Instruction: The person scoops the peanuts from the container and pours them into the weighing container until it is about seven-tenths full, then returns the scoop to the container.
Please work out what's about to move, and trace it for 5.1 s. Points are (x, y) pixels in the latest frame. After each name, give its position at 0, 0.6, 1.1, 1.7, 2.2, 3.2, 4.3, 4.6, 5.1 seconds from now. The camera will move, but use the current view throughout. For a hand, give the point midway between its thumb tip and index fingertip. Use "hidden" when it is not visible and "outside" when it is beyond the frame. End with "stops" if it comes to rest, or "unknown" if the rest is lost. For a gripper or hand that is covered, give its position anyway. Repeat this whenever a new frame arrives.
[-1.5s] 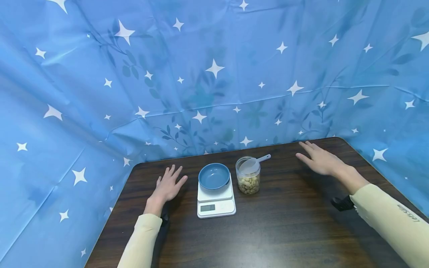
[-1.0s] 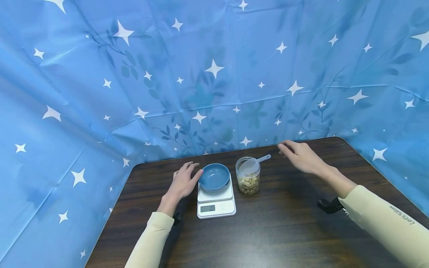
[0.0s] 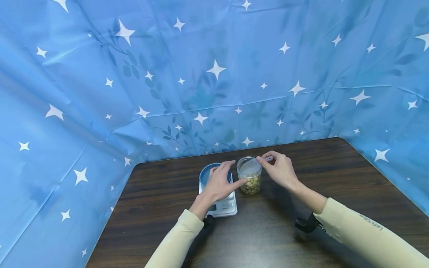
left hand: (244, 170) (250, 169) stops
right hand: (262, 159) (261, 155) (261, 151) (264, 145) (264, 143) (258, 144) (249, 154) (253, 148) (257, 148)

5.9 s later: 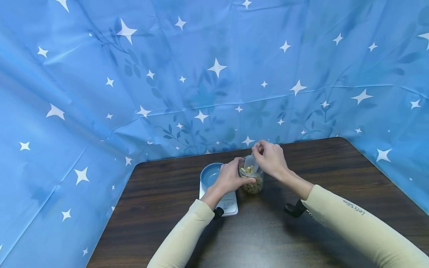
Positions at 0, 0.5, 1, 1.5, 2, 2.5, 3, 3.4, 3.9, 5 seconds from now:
translucent plastic scoop: (251, 164) (249, 163) (251, 162) (253, 162) (254, 159) (252, 162) (255, 159) (256, 157) (258, 156) (258, 151)
scoopful of peanuts: (248, 170) (246, 169) (247, 168) (248, 169) (248, 167) (247, 168) (247, 166) (248, 164) (250, 163) (250, 156)
left hand: (254, 169) (254, 169) (254, 169) (253, 170) (252, 169) (252, 169) (252, 169) (252, 169) (252, 169) (222, 171)
right hand: (258, 149) (258, 149) (262, 145) (263, 145) (266, 143) (265, 145) (269, 143) (272, 142) (276, 140) (278, 138)

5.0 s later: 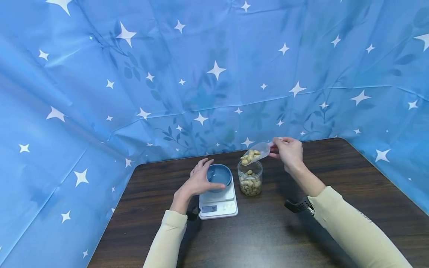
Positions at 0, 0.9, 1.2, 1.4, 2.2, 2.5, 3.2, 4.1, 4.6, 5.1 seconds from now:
translucent plastic scoop: (258, 152) (234, 155) (228, 158) (226, 161) (240, 156) (247, 154) (251, 161) (249, 167) stops
scoopful of peanuts: (250, 157) (227, 161) (222, 166) (217, 176) (211, 182) stops
left hand: (222, 172) (214, 180) (214, 180) (214, 180) (218, 177) (226, 172) (246, 171) (253, 171) stops
right hand: (277, 139) (251, 141) (242, 141) (239, 142) (251, 136) (258, 134) (254, 145) (248, 159) (250, 156) (253, 153)

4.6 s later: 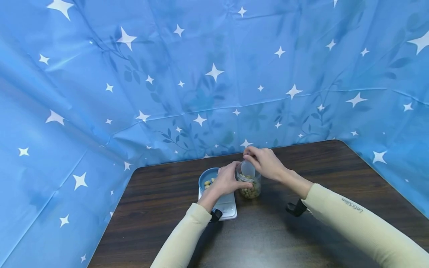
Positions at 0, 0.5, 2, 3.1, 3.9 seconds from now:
right hand: (248, 157) (251, 154) (256, 149) (262, 146) (258, 149)

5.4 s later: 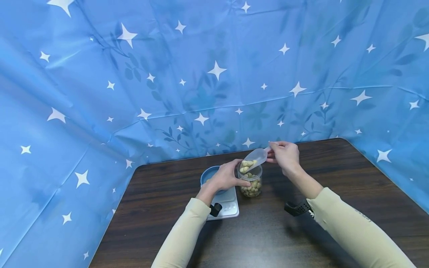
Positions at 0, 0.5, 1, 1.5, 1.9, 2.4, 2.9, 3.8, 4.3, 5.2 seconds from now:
translucent plastic scoop: (255, 159) (257, 156) (249, 154) (238, 156) (233, 158) (229, 162) (233, 159) (249, 153) (251, 162) (249, 165)
scoopful of peanuts: (247, 165) (250, 162) (241, 160) (232, 162) (226, 165) (219, 177) (212, 180) stops
left hand: (251, 172) (246, 171) (229, 172) (219, 177) (218, 179) (218, 180) (218, 180) (240, 172) (249, 171) (251, 172)
right hand: (273, 144) (276, 143) (269, 141) (258, 142) (251, 142) (243, 145) (246, 141) (262, 135) (253, 147) (251, 155)

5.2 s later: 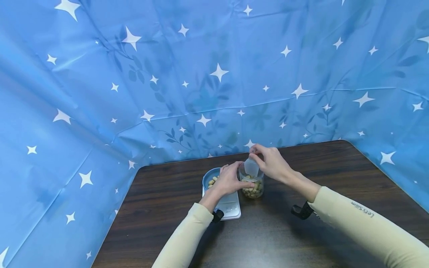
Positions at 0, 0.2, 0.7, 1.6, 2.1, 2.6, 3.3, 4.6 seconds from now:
right hand: (253, 156) (250, 161) (252, 156) (257, 151) (260, 149) (264, 145) (269, 141) (271, 146)

